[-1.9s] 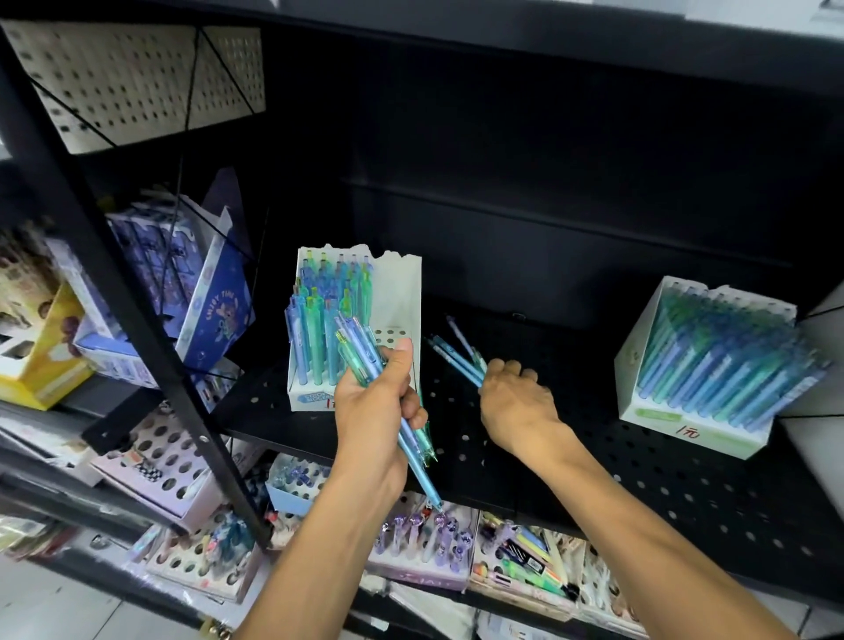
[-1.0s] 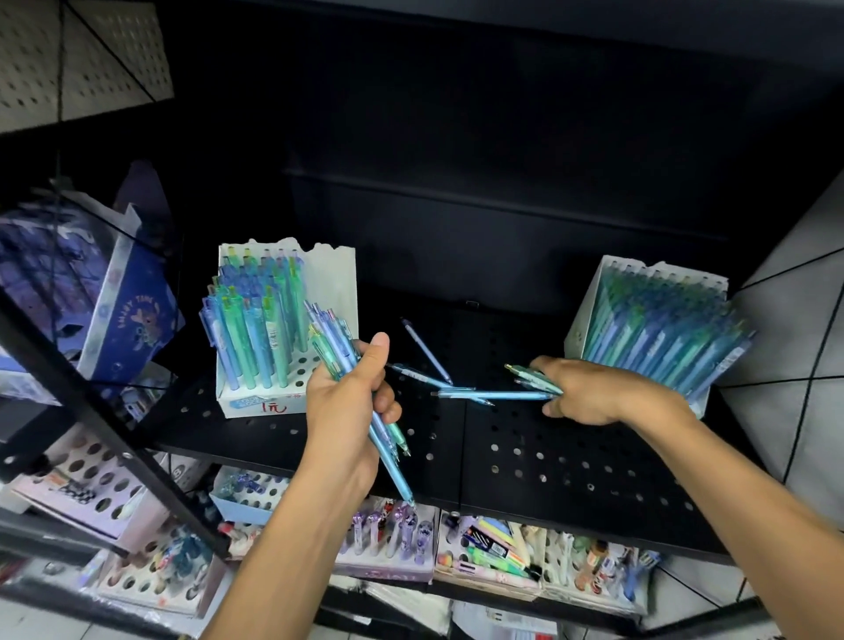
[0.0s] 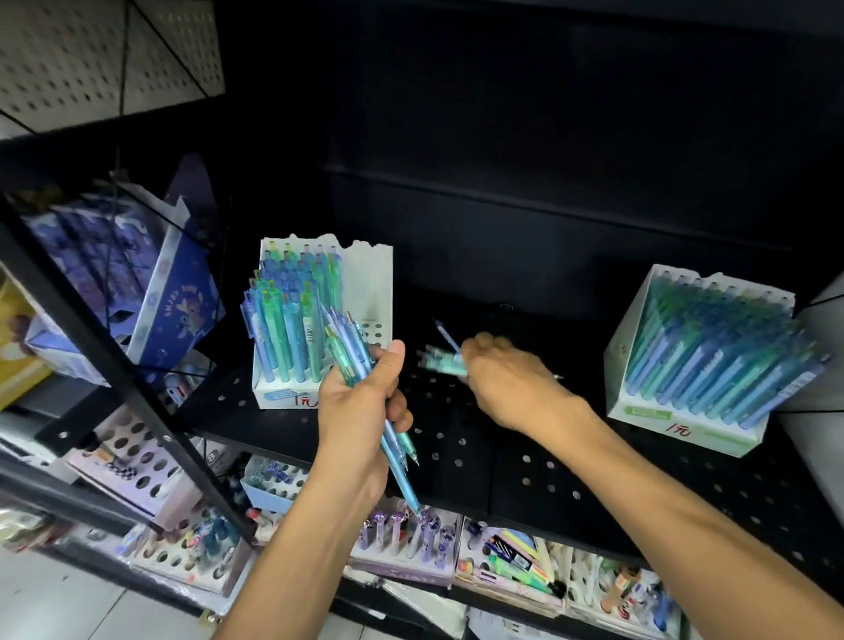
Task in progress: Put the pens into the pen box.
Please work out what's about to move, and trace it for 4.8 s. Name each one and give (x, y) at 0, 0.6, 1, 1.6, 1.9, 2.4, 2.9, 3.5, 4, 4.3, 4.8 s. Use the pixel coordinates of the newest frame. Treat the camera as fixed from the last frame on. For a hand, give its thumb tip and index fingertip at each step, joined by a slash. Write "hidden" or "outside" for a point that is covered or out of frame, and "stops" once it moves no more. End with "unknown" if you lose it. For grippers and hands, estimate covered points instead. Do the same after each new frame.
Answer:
bunch of blue and green pens: (368, 393) (328, 413) (324, 433) (417, 392) (443, 389) (449, 378) (407, 367) (249, 393) (241, 414) (245, 412) (279, 409)
small handful of blue and green pens: (446, 362) (447, 357) (403, 424) (453, 358) (479, 371) (486, 367) hidden hidden hidden hidden hidden
green pen: hidden hidden hidden hidden hidden hidden (531, 249) (363, 280) (333, 313) (329, 317) hidden
left hand: (401, 344)/(375, 367) (354, 358)/(335, 382) (333, 358)/(331, 383) (456, 336)/(445, 346) (475, 342)/(481, 346) (477, 337)/(476, 331) (439, 321)/(416, 332) (251, 340)/(260, 344) (245, 358)/(251, 363) (256, 355)/(268, 361) (287, 350)/(322, 358)
right hand: (466, 369)/(466, 346) (461, 369)/(462, 361) (433, 422)/(395, 405) (425, 356)/(422, 365) (439, 375)/(438, 379) (442, 378)/(424, 333) (492, 260)/(490, 281) (354, 273)/(355, 263) (326, 312)/(340, 305) (323, 311)/(339, 305) (310, 393)/(311, 388)

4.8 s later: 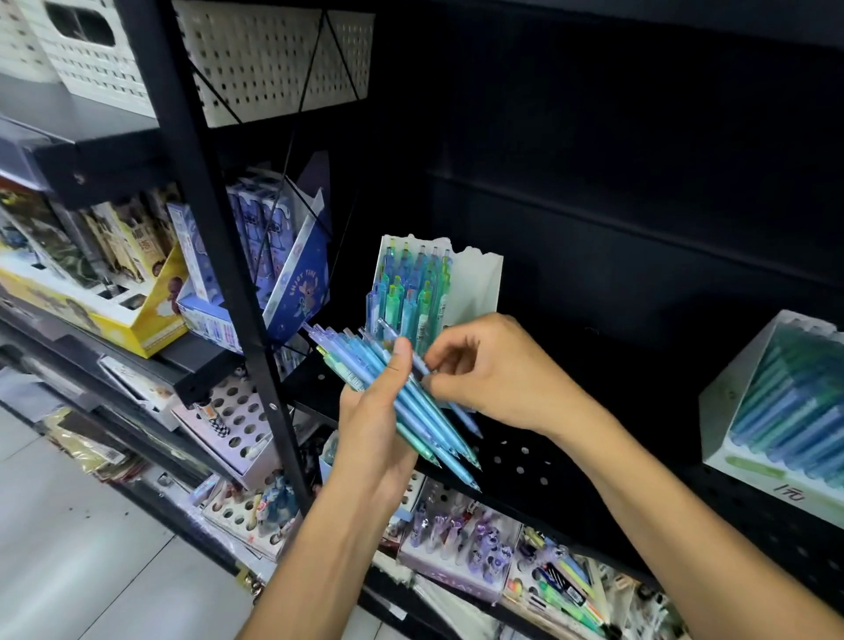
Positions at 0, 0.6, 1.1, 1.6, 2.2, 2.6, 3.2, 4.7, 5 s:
bunch of blue and green pens: (393, 397) (354, 396) (382, 395) (364, 385) (357, 386) (360, 387) (373, 387) (374, 390) (378, 391)
periwinkle blue pen: (430, 377) (446, 318) hidden hidden hidden hidden hidden hidden hidden
light blue pen: hidden hidden (413, 394) (447, 358) (441, 319) (435, 334) hidden hidden hidden
green pen: hidden hidden hidden hidden hidden hidden (514, 305) (454, 274) (453, 275)
left hand: (412, 344)/(432, 355) (368, 343)/(370, 346) (397, 338)/(417, 357) (371, 328)/(378, 346) (374, 333)/(362, 337) (367, 330)/(372, 343) (387, 335)/(383, 342) (394, 339)/(382, 346) (399, 344)/(388, 350)
right hand: (424, 388)/(427, 383) (437, 330)/(440, 336) (404, 401)/(410, 392) (481, 374)/(478, 369) (435, 330)/(443, 324) (437, 337)/(443, 339) (499, 333)/(507, 324) (469, 253)/(467, 254) (462, 269)/(467, 264)

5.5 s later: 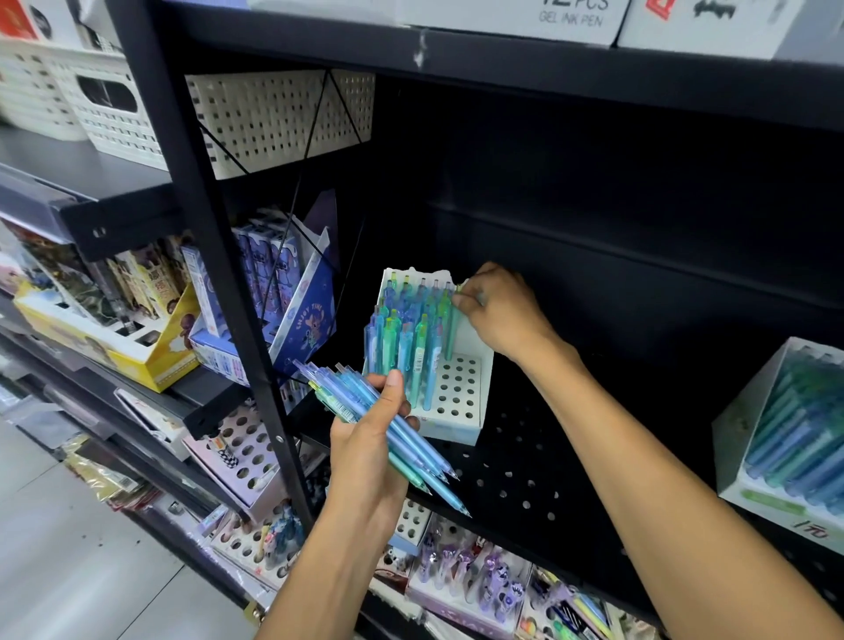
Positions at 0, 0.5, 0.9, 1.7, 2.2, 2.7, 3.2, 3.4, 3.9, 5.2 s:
bunch of blue and green pens: (378, 428) (398, 424) (422, 437) (378, 430) (379, 428) (417, 425) (395, 431) (386, 433) (382, 432) (402, 422)
teal blue pen: hidden hidden (450, 434) (460, 319) (459, 328) (463, 328) hidden hidden hidden hidden
periwinkle blue pen: hidden hidden hidden hidden hidden (447, 434) (504, 309) (470, 319) (461, 332) hidden
left hand: (403, 379)/(393, 382) (410, 360)/(428, 381) (465, 383)/(466, 401) (410, 387)/(379, 384) (405, 374)/(391, 387) (452, 365)/(450, 378) (434, 376)/(411, 391) (406, 368)/(398, 393) (401, 365)/(395, 397) (440, 353)/(422, 399)
right hand: (453, 291)/(465, 308) (410, 433)/(422, 424) (441, 440)/(452, 440) (455, 326)/(455, 323) (475, 330)/(469, 341) (441, 433)/(447, 420) (483, 331)/(485, 327) (467, 343)/(457, 344) (475, 346)/(470, 349) (488, 390)/(500, 384)

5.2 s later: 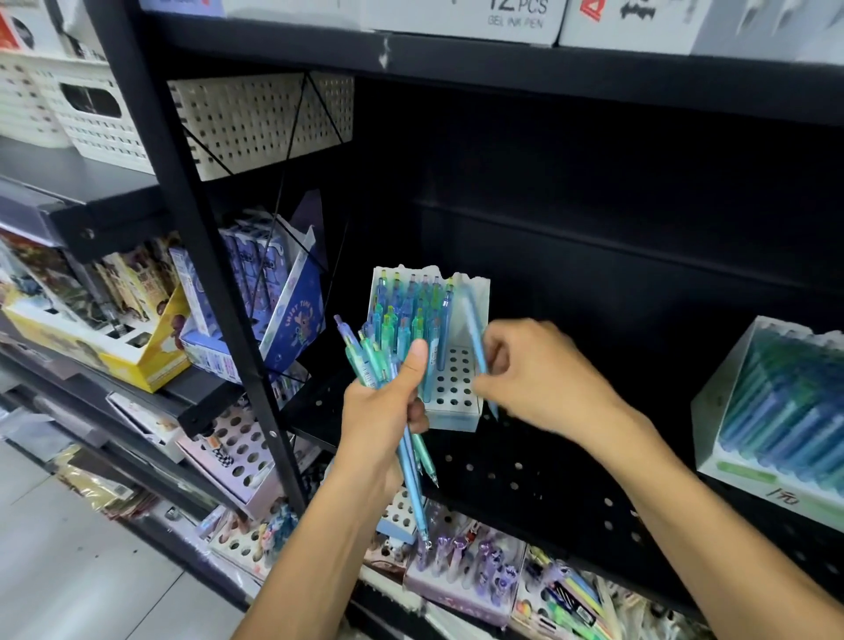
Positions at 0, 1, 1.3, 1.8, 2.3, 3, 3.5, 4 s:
bunch of blue and green pens: (390, 409) (346, 396) (363, 396) (362, 407) (360, 402) (381, 391) (360, 396) (360, 395)
light blue pen: hidden hidden (400, 417) (478, 327) (444, 351) hidden hidden hidden
periwinkle blue pen: hidden hidden hidden hidden hidden (410, 383) (472, 337) (453, 357)
left hand: (424, 342)/(409, 387) (350, 341)/(376, 388) (361, 342)/(385, 381) (339, 352)/(370, 373) (344, 350)/(373, 367) (387, 348)/(415, 355) (355, 354)/(380, 357) (360, 353)/(386, 356)
right hand: (472, 376)/(483, 369) (378, 447)/(385, 440) (410, 423)/(400, 400) (463, 342)/(473, 339) (446, 348)/(451, 348) (413, 391)/(406, 379) (469, 331)/(479, 327) (443, 361)/(455, 359)

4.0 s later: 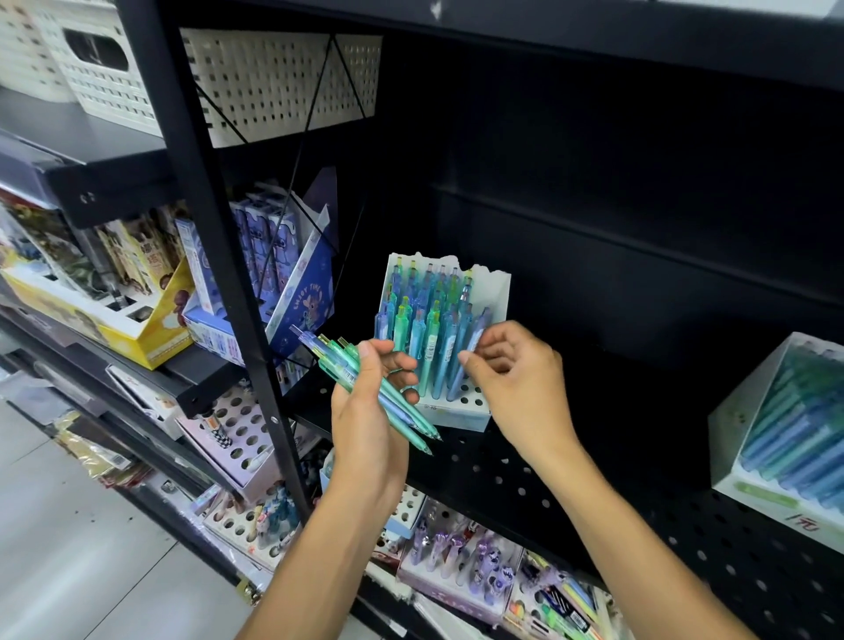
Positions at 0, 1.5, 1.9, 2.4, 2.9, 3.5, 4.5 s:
bunch of blue and green pens: (369, 388) (379, 358) (402, 382) (441, 403) (370, 350) (374, 353) (424, 369)
mint green pen: hidden hidden hidden (448, 394) (523, 295) (483, 321) hidden
left hand: (371, 343)/(399, 349) (409, 351)/(438, 362) (438, 356)/(455, 369) (490, 383)/(470, 424) (401, 344)/(432, 343) (401, 347)/(436, 356) (449, 352)/(453, 323)
right hand: (458, 357)/(470, 356) (508, 268)/(495, 266) (490, 271)/(483, 276) (449, 371)/(456, 366) (562, 260)/(558, 252) (495, 295)/(491, 292) (583, 250)/(574, 256)

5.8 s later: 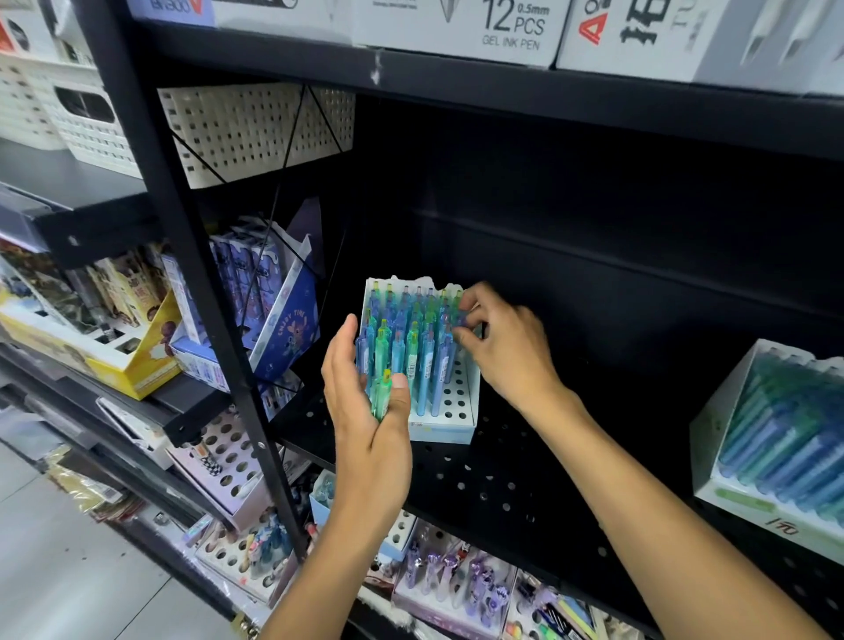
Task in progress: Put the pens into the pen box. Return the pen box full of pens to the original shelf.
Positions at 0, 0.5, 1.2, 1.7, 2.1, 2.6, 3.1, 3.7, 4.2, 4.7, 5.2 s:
white and blue pen box: (419, 360) (419, 360) (417, 359) (425, 365) (497, 382) (574, 448) (554, 475) (541, 487) (544, 497) (197, 606) outside
white and green pen box: (775, 442) (775, 442) (775, 442) (775, 442) (775, 442) (775, 442) (791, 440) (748, 486) (731, 528) (520, 550) (50, 597)
left hand: (403, 370)/(357, 310) (464, 386)/(387, 298) (414, 412)/(349, 354) (393, 405)/(375, 361) (458, 445)/(439, 364) (539, 521)/(518, 436) (532, 559)/(497, 463) (514, 584)/(482, 480) (506, 593)/(472, 492) outside outside
right hand: (454, 326)/(463, 307) (445, 364)/(440, 360) (451, 342)/(458, 357) (467, 408)/(460, 383) (589, 426)/(585, 417) outside outside outside outside/(821, 585) outside/(575, 628) outside

